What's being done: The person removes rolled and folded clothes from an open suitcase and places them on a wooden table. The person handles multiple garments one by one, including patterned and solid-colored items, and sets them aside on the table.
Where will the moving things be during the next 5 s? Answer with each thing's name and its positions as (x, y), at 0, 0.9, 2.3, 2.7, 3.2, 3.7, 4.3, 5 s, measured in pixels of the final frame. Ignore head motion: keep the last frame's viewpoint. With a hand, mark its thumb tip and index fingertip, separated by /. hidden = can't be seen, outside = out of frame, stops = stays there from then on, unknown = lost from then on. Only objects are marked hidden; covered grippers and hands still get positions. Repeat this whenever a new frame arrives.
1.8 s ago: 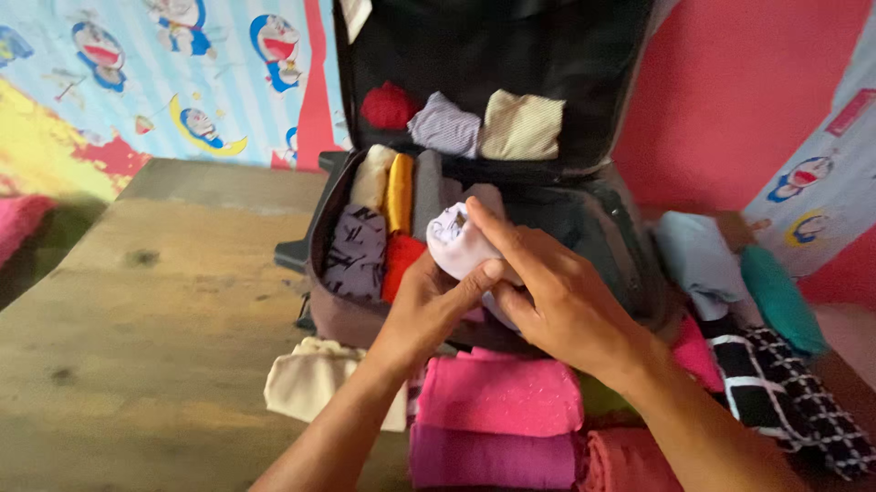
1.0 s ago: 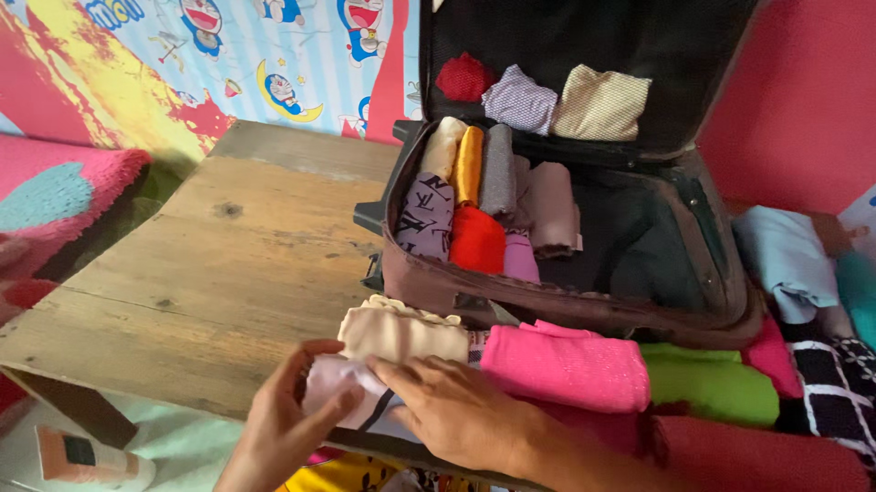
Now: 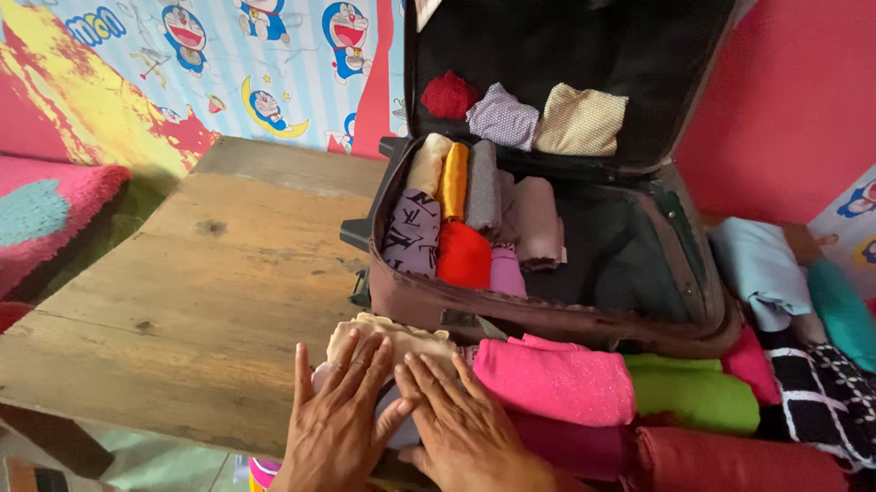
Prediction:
bright red-orange rolled garment: (464, 256) (472, 255) (413, 366) (411, 367) (447, 357) stops
lavender garment with black letter pattern: (412, 234) (412, 234) (412, 234) (412, 234) (420, 225) (438, 226) (588, 294) (869, 426)
left hand: (408, 402)/(381, 340) (472, 315)/(466, 272) (400, 356)/(389, 308) (415, 370)/(395, 309) (440, 298)/(421, 243) (414, 271)/(406, 232) (527, 282)/(520, 246) (746, 411)/(743, 362)
right hand: (405, 462)/(403, 365) (468, 265)/(473, 250) (419, 408)/(419, 332) (414, 411)/(422, 334) (417, 241)/(453, 212) (432, 240)/(452, 182) (593, 346)/(583, 225) (811, 412)/(789, 396)

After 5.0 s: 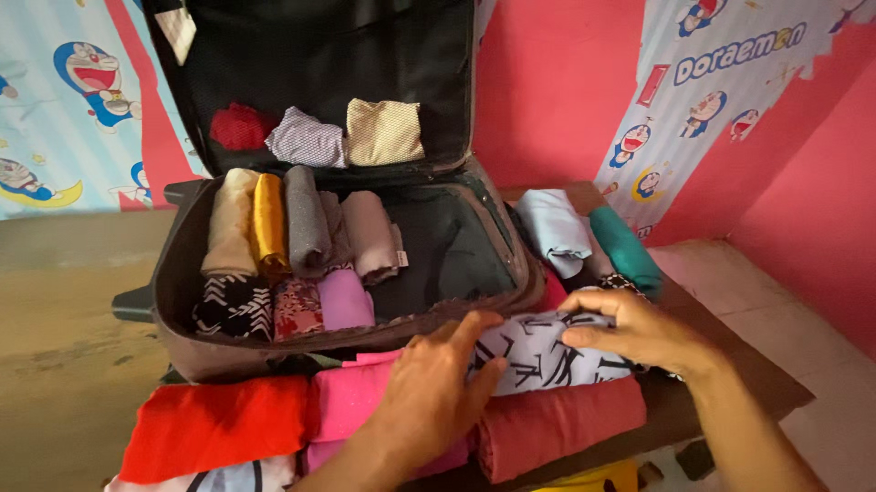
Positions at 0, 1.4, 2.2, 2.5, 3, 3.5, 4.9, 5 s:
gray rolled garment: (307, 219) (307, 219) (315, 240) (316, 249) (415, 240) (641, 285) (628, 304) (628, 304)
taupe rolled garment: (372, 235) (372, 235) (372, 235) (372, 235) (372, 235) (372, 235) (355, 236) (355, 233)
left hand: (501, 364)/(493, 322) (300, 215)/(295, 205) (268, 233)/(286, 234) (290, 230)/(299, 223) (405, 225)/(401, 204) (593, 323)/(579, 288) (337, 237)/(340, 255) (335, 238)/(341, 255)
right hand: (564, 340)/(554, 331) (355, 228)/(355, 226) (320, 239)/(339, 224) (333, 255)/(340, 232) (430, 227)/(420, 216) (653, 266)/(662, 255) (351, 238)/(374, 222) (350, 245)/(374, 231)

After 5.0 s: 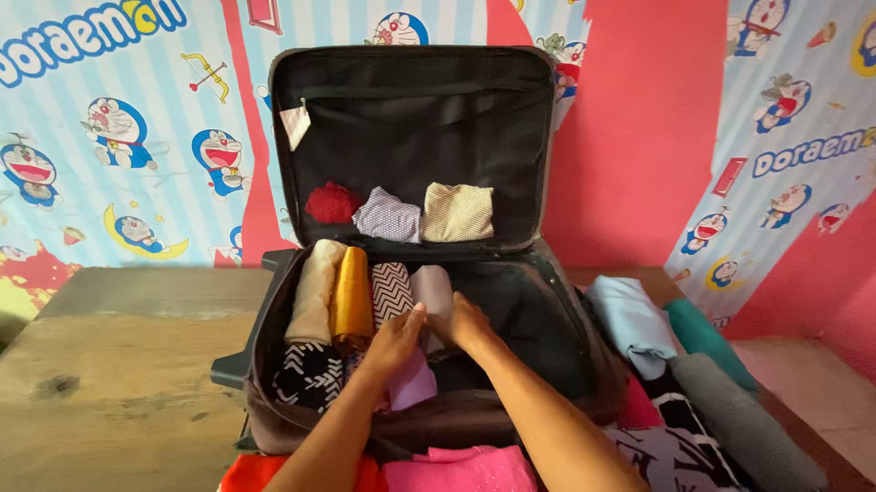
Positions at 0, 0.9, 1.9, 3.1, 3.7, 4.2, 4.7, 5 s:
taupe rolled garment: (434, 303) (423, 322) (707, 419) (694, 411) stops
black and white zigzag cloth: (391, 292) (391, 292) (391, 292) (391, 292) (400, 297) (405, 290) (419, 275) (478, 303)
left hand: (419, 309)/(420, 324) (415, 290)/(425, 288) (644, 423)/(629, 385) (386, 293)/(380, 292) (390, 293)/(379, 294) (390, 295)/(376, 299) (404, 291)/(402, 281) (445, 350)/(428, 324)
right hand: (430, 315)/(452, 302) (440, 325)/(444, 292) (736, 404)/(733, 375) (404, 298)/(421, 287) (393, 308)/(408, 308) (410, 289)/(407, 294) (426, 282)/(426, 272) (485, 311)/(482, 295)

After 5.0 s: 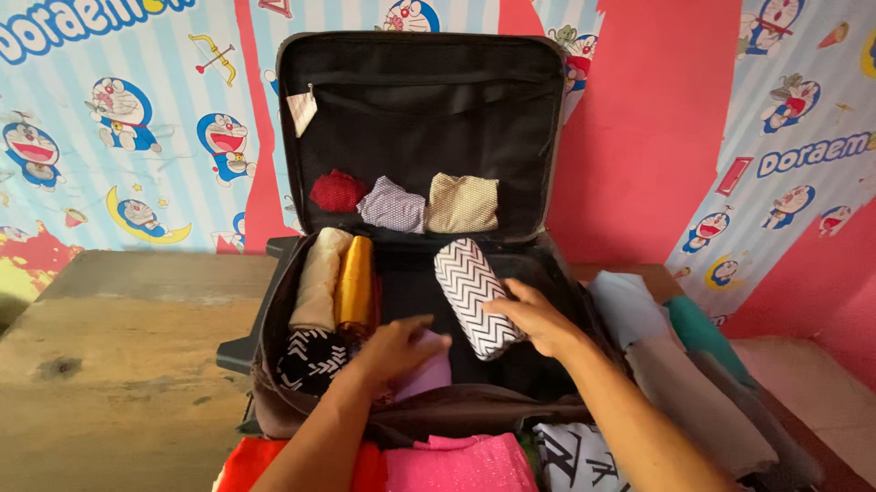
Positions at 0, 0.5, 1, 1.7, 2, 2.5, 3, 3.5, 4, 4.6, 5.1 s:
black and white zigzag cloth: (478, 298) (473, 322) (478, 329) (482, 330) (482, 338) (492, 347) (478, 333) (475, 337) (473, 326) (473, 342) (476, 329)
left hand: (446, 345)/(429, 318) (447, 396)/(449, 365) (431, 378)/(421, 342) (456, 359)/(450, 324) (452, 365)/(449, 328) (479, 385)/(465, 353) (467, 368)/(475, 341) (483, 377)/(469, 359) (485, 352)/(465, 366) (438, 308)/(434, 277) (426, 281)/(416, 271)
right hand: (486, 305)/(484, 290) (506, 341)/(489, 305) (518, 344)/(491, 314) (495, 354)/(494, 314) (496, 353)/(501, 332) (499, 340)/(505, 335) (507, 314)/(510, 313) (509, 389)/(507, 378) (525, 354)/(508, 348) (514, 385)/(520, 349) (532, 333)/(531, 315)

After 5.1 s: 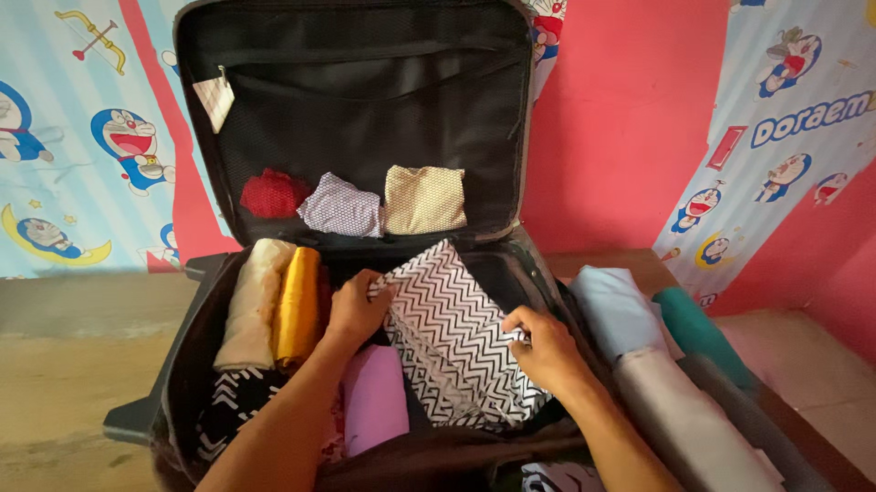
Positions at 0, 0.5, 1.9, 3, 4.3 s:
black and white zigzag cloth: (452, 336) (460, 342) (484, 326) (490, 342) (492, 353)
left hand: (391, 290)/(379, 277) (419, 307)/(399, 298) (458, 327)/(423, 273) (467, 408)/(452, 322) (459, 430)/(454, 341)
right hand: (512, 345)/(510, 325) (497, 340)/(495, 297) (519, 296)/(530, 277) (521, 351)/(514, 295) (450, 313)/(456, 278)

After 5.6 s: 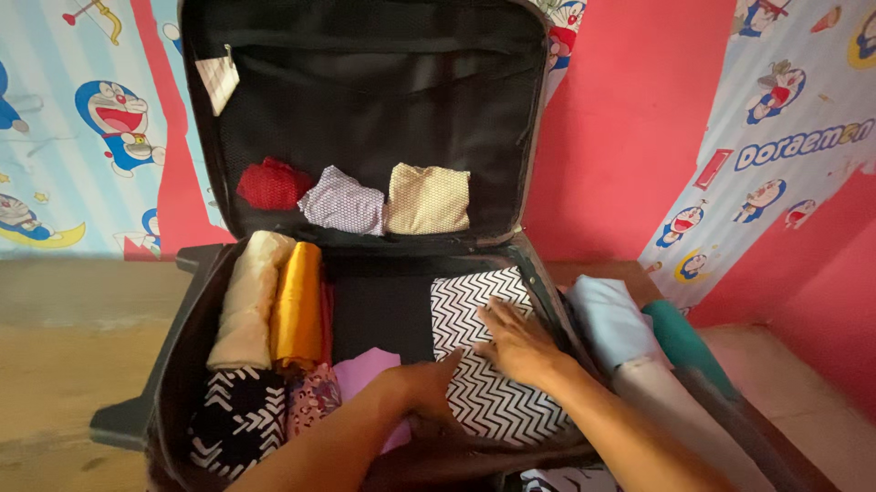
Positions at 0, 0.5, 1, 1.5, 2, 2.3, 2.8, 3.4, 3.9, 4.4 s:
black and white zigzag cloth: (493, 355) (491, 355) (487, 349) (494, 269) (490, 321) (492, 336) (487, 349) (488, 351) (484, 346) (488, 341)
left hand: (458, 440)/(454, 346) (468, 375)/(433, 309) (467, 297)/(459, 298) (463, 231)/(460, 208) (447, 377)/(451, 357) (459, 407)/(447, 387) (455, 419)/(444, 407) (452, 425)/(456, 409) (454, 392)/(450, 385) (449, 373)/(464, 367)
right hand: (475, 349)/(481, 310) (478, 341)/(487, 304) (493, 301)/(504, 271) (531, 242)/(530, 236) (519, 352)/(513, 328) (524, 411)/(521, 382) (511, 378)/(515, 398) (511, 353)/(504, 346) (507, 405)/(495, 384) (508, 381)/(508, 373)

